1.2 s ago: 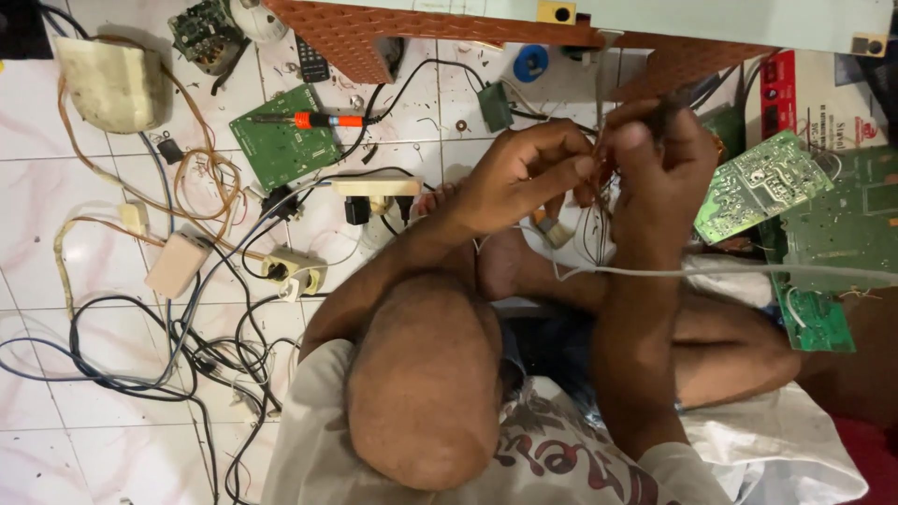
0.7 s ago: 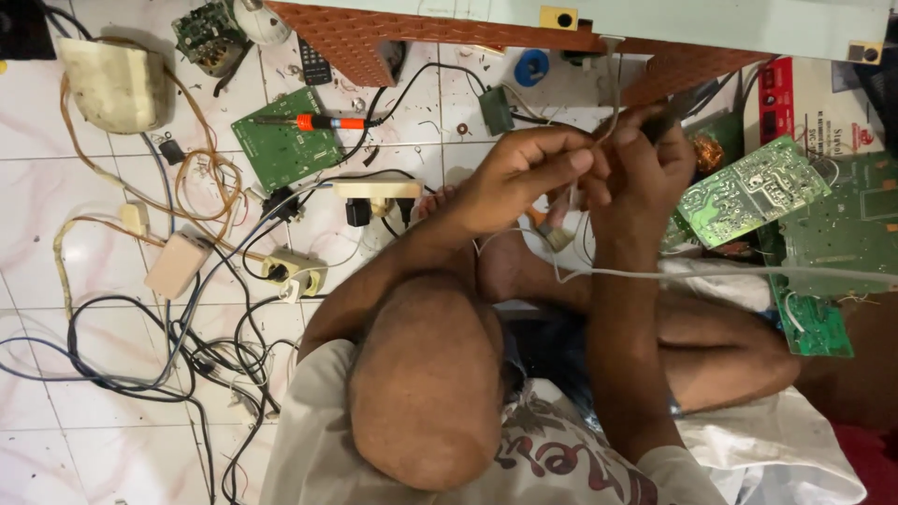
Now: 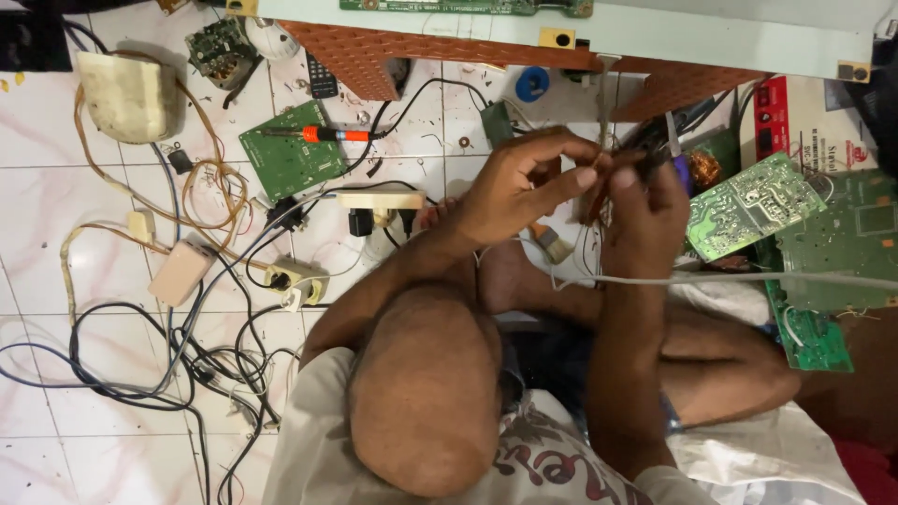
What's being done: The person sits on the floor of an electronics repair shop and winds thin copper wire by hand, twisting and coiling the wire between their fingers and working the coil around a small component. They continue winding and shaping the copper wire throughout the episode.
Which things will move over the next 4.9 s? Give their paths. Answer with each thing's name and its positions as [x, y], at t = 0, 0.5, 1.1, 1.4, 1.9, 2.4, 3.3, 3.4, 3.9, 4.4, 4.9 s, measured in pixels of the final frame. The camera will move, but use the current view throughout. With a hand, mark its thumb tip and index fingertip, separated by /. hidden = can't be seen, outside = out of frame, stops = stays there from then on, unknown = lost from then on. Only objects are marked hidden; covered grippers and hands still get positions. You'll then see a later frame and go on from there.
thin copper-colored wire bundle: [602, 154] [607, 157] [599, 166] [605, 164] [607, 170] [592, 162] [595, 167] [595, 167] [590, 163] [591, 168] [588, 170]
red-handled cutting pliers: [629, 171] [625, 169] [604, 198] [615, 201] [623, 203] [626, 205] [635, 191] [634, 187] [635, 185] [639, 187] [638, 193]
left hand: [590, 174]/[604, 161] [603, 151]/[594, 159] [607, 144]/[584, 159] [601, 146]/[589, 158] [611, 180]/[596, 190] [603, 177]/[588, 195] [590, 169]/[595, 179] [590, 168]/[594, 178] [605, 185]/[599, 170] [598, 193]/[602, 175] [605, 197]/[601, 178]
right hand: [626, 167]/[619, 162] [606, 177]/[599, 162] [599, 194]/[600, 184] [606, 204]/[607, 193] [610, 201]/[606, 202] [605, 206]/[604, 214] [627, 197]/[622, 187] [627, 187]/[623, 181] [623, 180]/[623, 180] [630, 186]/[631, 180] [619, 189]/[618, 188]

